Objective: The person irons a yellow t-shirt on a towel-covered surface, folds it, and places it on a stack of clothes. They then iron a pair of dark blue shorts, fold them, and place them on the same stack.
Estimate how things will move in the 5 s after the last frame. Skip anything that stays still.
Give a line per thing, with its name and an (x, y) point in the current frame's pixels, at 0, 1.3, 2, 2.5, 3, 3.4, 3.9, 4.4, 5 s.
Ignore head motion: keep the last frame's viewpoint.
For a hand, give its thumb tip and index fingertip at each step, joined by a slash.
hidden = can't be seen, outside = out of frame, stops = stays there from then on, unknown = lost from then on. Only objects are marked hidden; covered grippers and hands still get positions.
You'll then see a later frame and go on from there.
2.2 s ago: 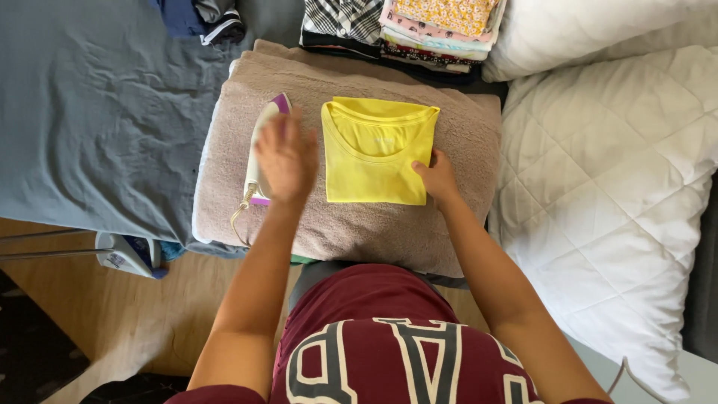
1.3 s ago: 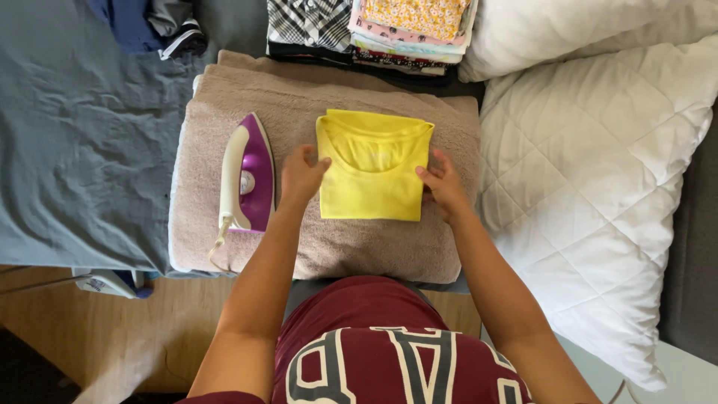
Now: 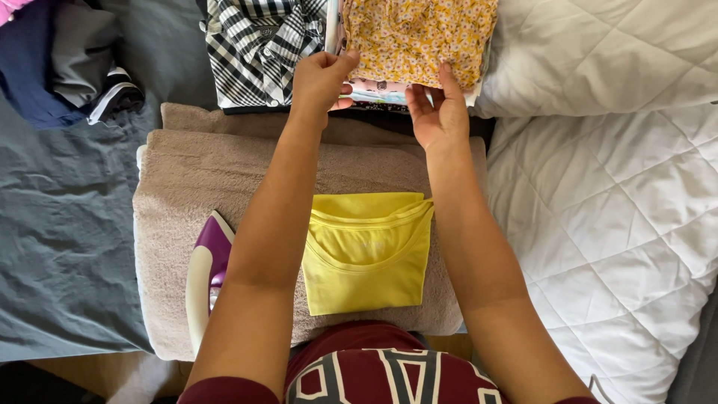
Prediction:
yellow t-shirt: (366, 254) (366, 254) (366, 254) (366, 254) (353, 175) (366, 215) (393, 32) (382, 39) (444, 85)
orange floral folded garment: (415, 40) (359, 199) (341, 242) (341, 245) (343, 249) (356, 189) outside outside outside
left hand: (355, 53)/(351, 72) (252, 191)/(317, 155) (322, 245)/(297, 213) (319, 248)/(297, 224) (316, 242)/(306, 234) (316, 167)/(310, 159) outside (339, 3)/outside (238, 63)/(234, 58)
right hand: (447, 69)/(441, 69) (433, 195)/(411, 178) (375, 232)/(393, 215) (374, 240)/(393, 225) (380, 233)/(399, 220) (406, 167)/(409, 147) outside (428, 14)/outside (319, 105)/(319, 99)

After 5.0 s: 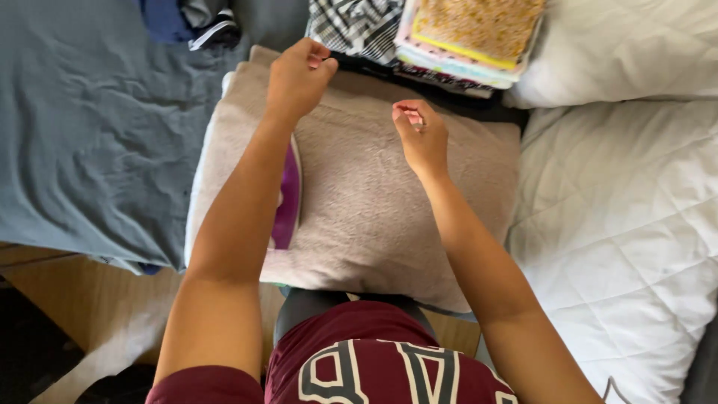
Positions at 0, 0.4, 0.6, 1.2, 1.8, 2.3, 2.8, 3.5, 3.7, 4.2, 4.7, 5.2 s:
dark blue shorts: (166, 20) (166, 20) (166, 20) (166, 20) (410, 116) (480, 287) (445, 242) (416, 217) (428, 236) (452, 294) (446, 237) (500, 224)
left hand: (331, 64)/(327, 59) (272, 102)/(266, 100) (267, 82)/(261, 84) (286, 79)/(270, 54) (381, 158)/(373, 118) (413, 185)/(422, 163) (409, 297)/(426, 278) (446, 293)/(454, 254) (394, 243)/(404, 234) (389, 209)/(412, 195) (391, 188)/(398, 155) (363, 226)/(362, 215)
right hand: (396, 115)/(395, 109) (349, 111)/(350, 109) (338, 105)/(340, 104) (342, 98)/(345, 93) (416, 98)/(423, 103) (578, 219)/(603, 214) (524, 268)/(523, 275) (462, 260)/(480, 251) (491, 257)/(501, 250) (515, 247)/(517, 213) (517, 197)/(537, 189) (643, 263)/(653, 238)

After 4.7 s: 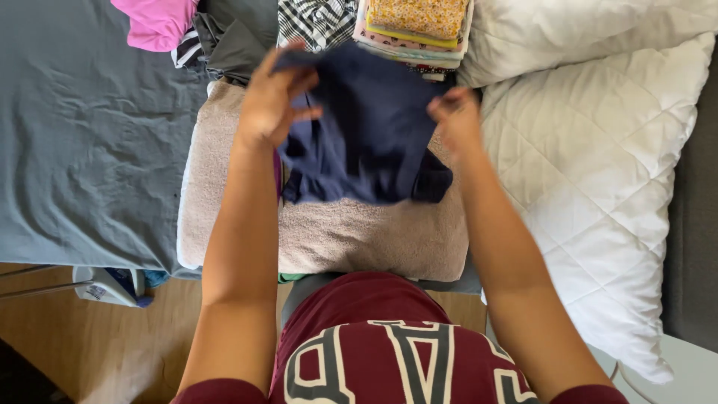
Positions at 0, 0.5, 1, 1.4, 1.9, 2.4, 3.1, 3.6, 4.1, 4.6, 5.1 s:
dark blue shorts: (362, 126) (377, 66) (384, 137) (387, 143) (389, 152) (392, 148) (390, 146) (387, 141) stops
purple and white iron: (277, 174) (277, 174) (277, 174) (277, 174) (277, 174) (277, 174) (278, 137) (349, 159) (342, 134) (302, 143) (342, 187)
left hand: (298, 68)/(302, 40) (264, 81)/(261, 68) (313, 187)/(311, 178) (320, 142)/(316, 134) (314, 114)/(308, 104) (340, 118)/(334, 108) (261, 140)/(238, 106) (356, 162)/(356, 140) (349, 145)/(338, 114) (313, 138)/(300, 114) (354, 200)/(367, 176)
right hand: (433, 104)/(449, 96) (515, 111)/(518, 87) (459, 190)/(467, 186) (459, 153)/(462, 162) (462, 158)/(467, 164) (426, 165)/(440, 152) (415, 183)/(428, 158) (433, 180)/(447, 177) (446, 170)/(454, 176) (454, 174)/(453, 190) (444, 177)/(447, 185)

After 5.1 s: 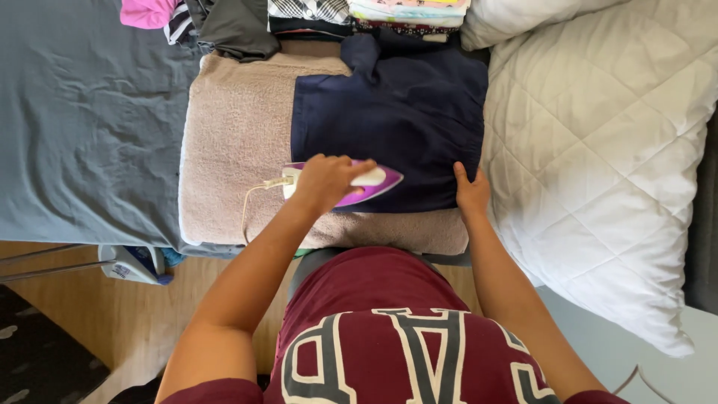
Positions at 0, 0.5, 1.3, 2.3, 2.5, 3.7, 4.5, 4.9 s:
dark blue shorts: (390, 126) (396, 126) (397, 122) (391, 124) (390, 123) (390, 124) (395, 143) (391, 159)
purple and white iron: (342, 182) (336, 187) (354, 144) (406, 165) (394, 171) (249, 137) stops
left hand: (360, 189)/(373, 164) (351, 197)/(368, 176) (371, 155)/(388, 133) (434, 169)/(446, 154) (421, 173)/(437, 161) (330, 194)/(351, 173) (329, 133)/(328, 115) (307, 178)/(298, 165)
right hand: (457, 161)/(460, 168) (459, 163)/(464, 164) (460, 162)/(466, 165) (464, 163)/(464, 172) (465, 162)/(467, 169) (437, 199)/(446, 170) (448, 161)/(447, 163) (450, 205)/(447, 191)

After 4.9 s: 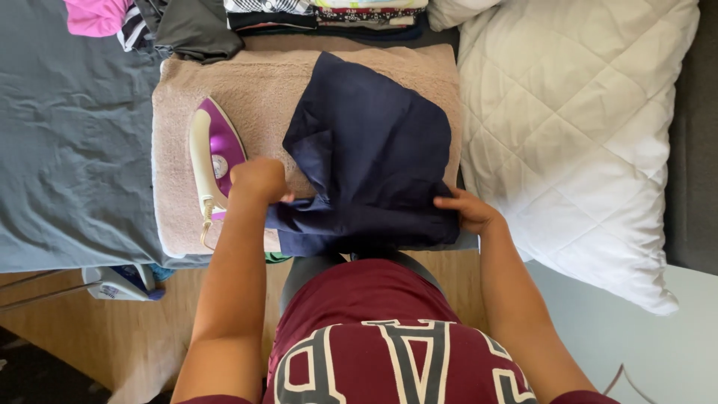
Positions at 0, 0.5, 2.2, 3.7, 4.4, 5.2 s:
dark blue shorts: (370, 163) (372, 165) (564, 157) (374, 122) (393, 118) (380, 117)
purple and white iron: (217, 159) (217, 159) (217, 159) (212, 166) (324, 143) (246, 178)
left hand: (286, 195)/(275, 182) (274, 174)/(270, 172) (449, 210)/(447, 192) (237, 152)/(225, 139) (342, 128)/(331, 101) (254, 155)/(228, 141)
right hand: (435, 203)/(431, 187) (456, 183)/(463, 164) outside (397, 181)/(382, 180) (421, 160)/(405, 164) (403, 186)/(388, 187)

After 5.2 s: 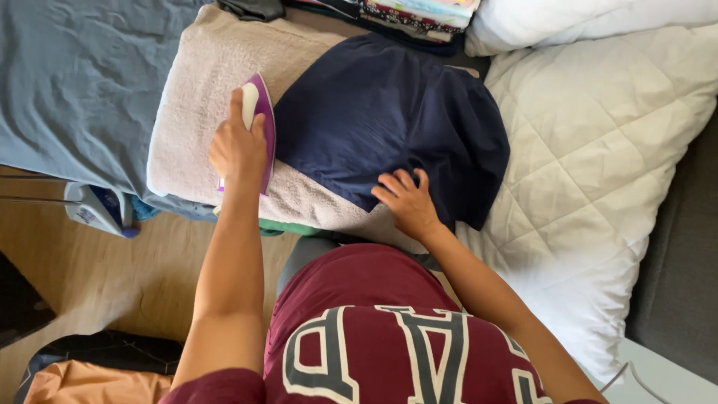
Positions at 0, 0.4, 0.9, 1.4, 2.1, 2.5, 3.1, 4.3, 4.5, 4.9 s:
dark blue shorts: (395, 126) (392, 124) (389, 122) (392, 128) (388, 118) (389, 118) (387, 117) (412, 145) (415, 154) (422, 174)
purple and white iron: (248, 135) (348, 166) (350, 162) (300, 142) (324, 119) (266, 105) (318, 153) (247, 128) stops
left hand: (262, 118)/(241, 94) (361, 161)/(365, 136) (375, 165)/(380, 144) (326, 136)/(331, 117) (352, 124)/(362, 94) (291, 97)/(285, 72) (348, 155)/(360, 133) (359, 77)/(352, 67) (385, 64)/(366, 59) (397, 59)/(370, 71)
right hand: (394, 197)/(380, 194) (398, 211)/(375, 200) (398, 211)/(379, 200) (393, 216)/(366, 190) (379, 173)/(380, 135) (380, 177)/(381, 139) (365, 207)/(364, 194) (433, 140)/(433, 139) (486, 109)/(492, 103) (498, 111)/(512, 116)

